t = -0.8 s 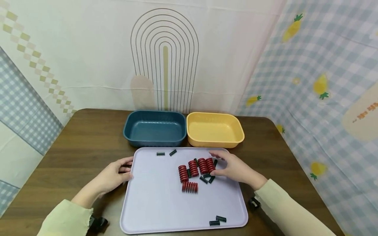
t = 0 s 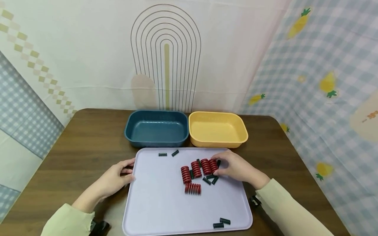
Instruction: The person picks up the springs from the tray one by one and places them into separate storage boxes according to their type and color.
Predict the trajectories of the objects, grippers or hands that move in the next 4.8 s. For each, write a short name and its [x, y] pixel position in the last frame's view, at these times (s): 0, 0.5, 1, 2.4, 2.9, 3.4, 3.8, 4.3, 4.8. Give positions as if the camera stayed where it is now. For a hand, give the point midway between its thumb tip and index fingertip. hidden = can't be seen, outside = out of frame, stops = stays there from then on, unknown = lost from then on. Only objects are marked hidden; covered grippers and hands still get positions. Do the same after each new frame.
large red spring: [214, 166] [213, 166] [215, 161] [175, 131] [172, 131] [173, 135] stops
right hand: [213, 166] [213, 166] [214, 161] [174, 130] [171, 131] [172, 131] [174, 129] [197, 152] [207, 162]

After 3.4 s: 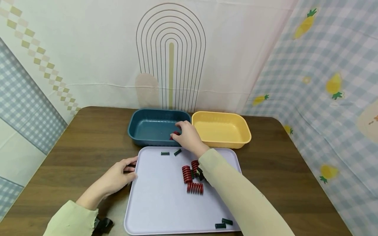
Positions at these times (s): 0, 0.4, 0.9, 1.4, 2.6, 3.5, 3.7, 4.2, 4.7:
large red spring: [209, 166] [209, 166] [209, 166] [209, 166] [210, 164] [202, 155] [192, 145] [173, 131] [170, 131]
right hand: [175, 130] [177, 128] [200, 151] [210, 162] [209, 165] [201, 156] [193, 146] [171, 131] [169, 130]

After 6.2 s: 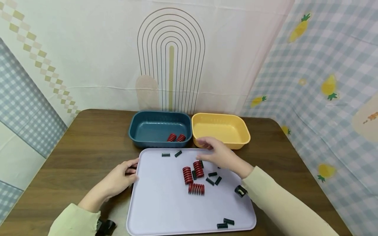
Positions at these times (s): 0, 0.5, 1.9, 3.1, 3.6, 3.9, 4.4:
small dark green spring: [221, 163] [221, 163] [220, 164] [224, 132] [223, 132] [223, 133] hidden
right hand: [198, 148] [217, 160] [219, 165] [223, 132] stops

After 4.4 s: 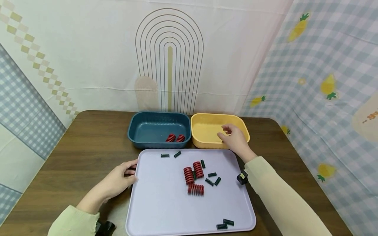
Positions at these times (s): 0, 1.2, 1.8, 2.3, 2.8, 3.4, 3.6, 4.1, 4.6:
small dark green spring: [212, 175] [212, 175] [212, 174] [211, 173] [213, 170] [220, 138] [219, 133] stops
right hand: [221, 131] [215, 170] [214, 174] [214, 174] [216, 171] [222, 141] [222, 136] stops

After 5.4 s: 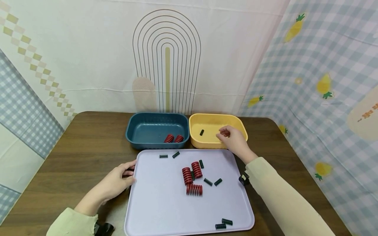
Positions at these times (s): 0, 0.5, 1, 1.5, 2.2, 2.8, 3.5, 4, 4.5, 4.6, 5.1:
small dark green spring: [218, 182] [218, 182] [218, 182] [218, 182] [218, 182] [217, 181] [218, 173] [221, 151] [219, 130] stops
right hand: [219, 133] [219, 140] [221, 156] [220, 169] [219, 180] [219, 182] [220, 175] [223, 153] [221, 133] stops

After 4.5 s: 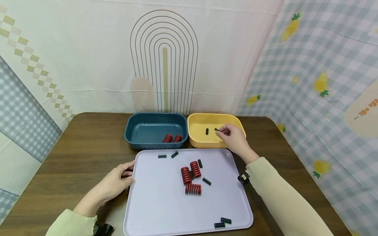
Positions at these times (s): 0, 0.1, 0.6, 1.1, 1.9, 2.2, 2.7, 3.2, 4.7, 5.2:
small dark green spring: [217, 130] [217, 129] [215, 130] [214, 131] [216, 140] [216, 140] hidden hidden hidden hidden
small dark green spring: [226, 220] [226, 220] [226, 220] [226, 220] [226, 220] [226, 220] [226, 220] [226, 220] [226, 213] [223, 185]
right hand: [219, 133] [218, 132] [218, 132] [217, 133] [217, 134] [217, 133] [216, 153] [220, 190] [229, 212] [226, 186]

